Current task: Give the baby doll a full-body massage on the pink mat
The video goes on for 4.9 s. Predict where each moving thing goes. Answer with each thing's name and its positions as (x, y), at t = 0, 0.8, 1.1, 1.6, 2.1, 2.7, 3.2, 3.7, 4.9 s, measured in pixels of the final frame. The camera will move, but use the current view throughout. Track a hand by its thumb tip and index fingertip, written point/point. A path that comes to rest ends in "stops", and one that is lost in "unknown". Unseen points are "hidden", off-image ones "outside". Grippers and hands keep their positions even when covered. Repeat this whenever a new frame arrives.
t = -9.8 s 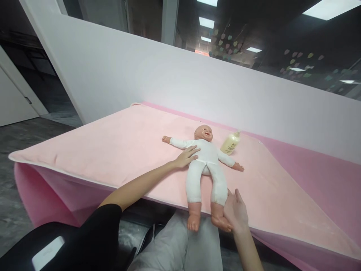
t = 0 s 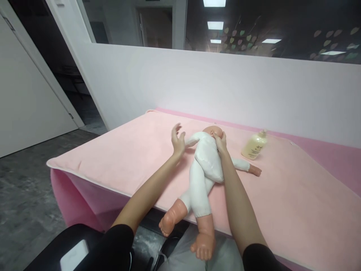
baby doll with white cloth body: (208, 162) (202, 160) (203, 158) (211, 157) stops
left hand: (184, 134)/(180, 127) (196, 149)/(198, 147) (195, 148)/(196, 145) (205, 152)/(208, 152) (213, 173)/(215, 157) (211, 163)/(213, 158) (213, 163)/(214, 159) (215, 159)/(216, 162) (213, 158)/(215, 158)
right hand: (214, 132)/(223, 130) (210, 153)/(215, 146) (203, 172)/(204, 158) (219, 168)/(218, 155) (219, 167)/(218, 155) (218, 164)/(216, 159) (219, 164)/(217, 157) (221, 161)/(220, 156) (219, 155)/(218, 152)

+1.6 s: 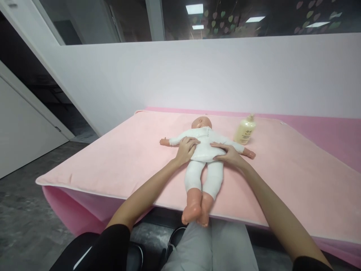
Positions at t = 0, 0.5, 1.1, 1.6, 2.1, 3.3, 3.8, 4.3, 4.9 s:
left hand: (197, 145)/(201, 144) (206, 164)/(207, 148) (203, 155)/(206, 149) (206, 155)/(207, 150) (206, 151)/(208, 153) (205, 150)/(207, 149) (201, 142)/(202, 135) (202, 145)/(204, 142) (202, 144)/(205, 142)
right hand: (212, 159)/(210, 146) (211, 158)/(210, 146) (211, 155)/(209, 150) (211, 155)/(210, 147) (213, 151)/(213, 146) (212, 145)/(210, 143) (212, 144)/(212, 145) (211, 140)/(210, 132) (208, 141)/(209, 143)

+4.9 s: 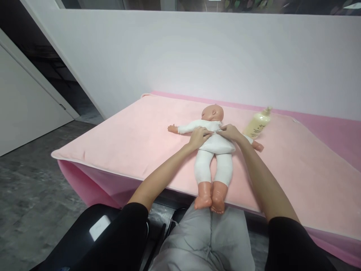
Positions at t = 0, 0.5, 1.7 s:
left hand: (212, 134)/(214, 133) (206, 131)/(204, 131) (209, 134)/(202, 136)
right hand: (217, 132)/(218, 134) (221, 129)/(220, 128) (212, 118)/(221, 116)

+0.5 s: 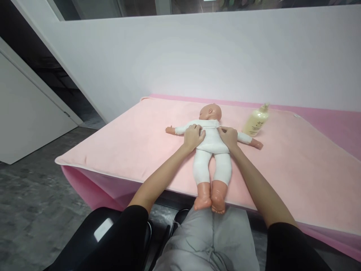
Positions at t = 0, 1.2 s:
right hand: (219, 128)/(218, 127) (209, 118)/(219, 115)

